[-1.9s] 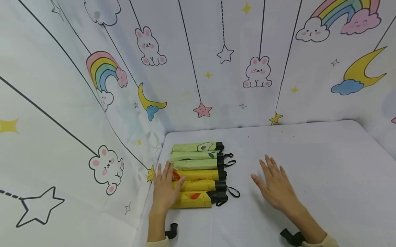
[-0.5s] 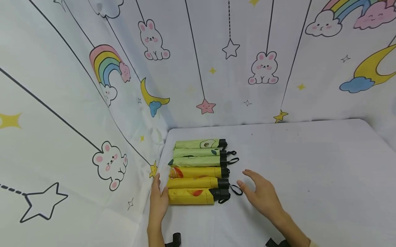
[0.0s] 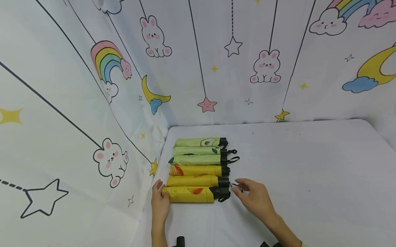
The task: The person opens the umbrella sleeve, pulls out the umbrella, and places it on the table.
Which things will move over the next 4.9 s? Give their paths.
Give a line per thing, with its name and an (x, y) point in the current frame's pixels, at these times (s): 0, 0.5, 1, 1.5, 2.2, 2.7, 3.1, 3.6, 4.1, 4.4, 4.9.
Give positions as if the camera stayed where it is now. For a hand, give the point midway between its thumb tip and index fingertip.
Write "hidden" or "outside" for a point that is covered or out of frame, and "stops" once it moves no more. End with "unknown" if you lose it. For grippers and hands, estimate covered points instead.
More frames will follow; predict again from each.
right hand: (235, 186) (230, 192) (228, 194) (227, 194) (226, 194) (224, 196) (224, 196) (226, 196) (230, 195) (233, 196) (239, 195)

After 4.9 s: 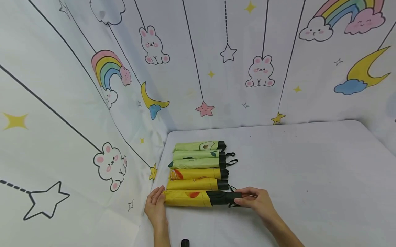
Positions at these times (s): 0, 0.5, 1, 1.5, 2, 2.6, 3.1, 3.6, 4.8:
black and yellow folded umbrella: (221, 198) (223, 197) (225, 197) (227, 197) (231, 197) (235, 198) (240, 200) (248, 201) (260, 206)
right hand: (237, 197) (244, 197) (251, 197) (256, 197) (263, 197) (270, 198) (275, 200) (284, 201) (298, 205)

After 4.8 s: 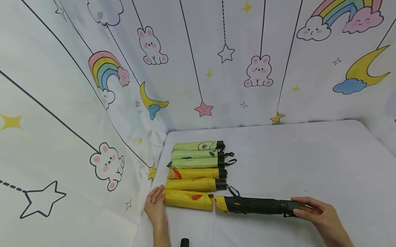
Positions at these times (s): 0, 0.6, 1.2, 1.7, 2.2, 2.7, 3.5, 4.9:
right hand: (296, 205) (297, 207) (295, 204) (293, 204) (291, 205) (287, 194) (269, 183) (240, 179)

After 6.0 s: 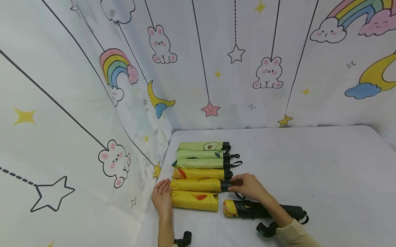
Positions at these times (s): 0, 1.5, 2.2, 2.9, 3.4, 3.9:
right hand: (230, 187) (225, 184) (228, 181) (233, 180) (236, 180) (238, 180)

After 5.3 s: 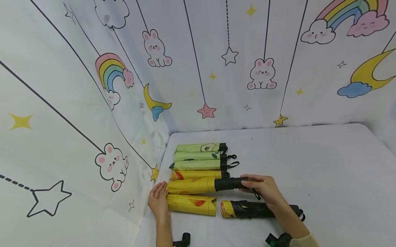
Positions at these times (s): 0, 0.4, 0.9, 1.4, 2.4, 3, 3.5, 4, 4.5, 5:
black and yellow folded umbrella: (228, 184) (229, 184) (230, 183) (232, 184) (237, 184) (239, 184) (243, 185) (249, 185) (256, 186) (259, 191)
right hand: (243, 180) (245, 180) (249, 179) (255, 179) (266, 180) (272, 181) (278, 182) (287, 184) (294, 186) (295, 189)

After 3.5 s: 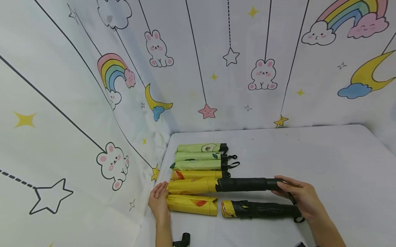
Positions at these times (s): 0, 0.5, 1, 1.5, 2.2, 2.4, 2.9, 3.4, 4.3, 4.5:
black and yellow folded umbrella: (244, 185) (250, 185) (257, 186) (260, 191) (260, 194) stops
right hand: (279, 182) (287, 184) (295, 186) (296, 189) (293, 193) (291, 192) (289, 185) (282, 180) (261, 172) (254, 169)

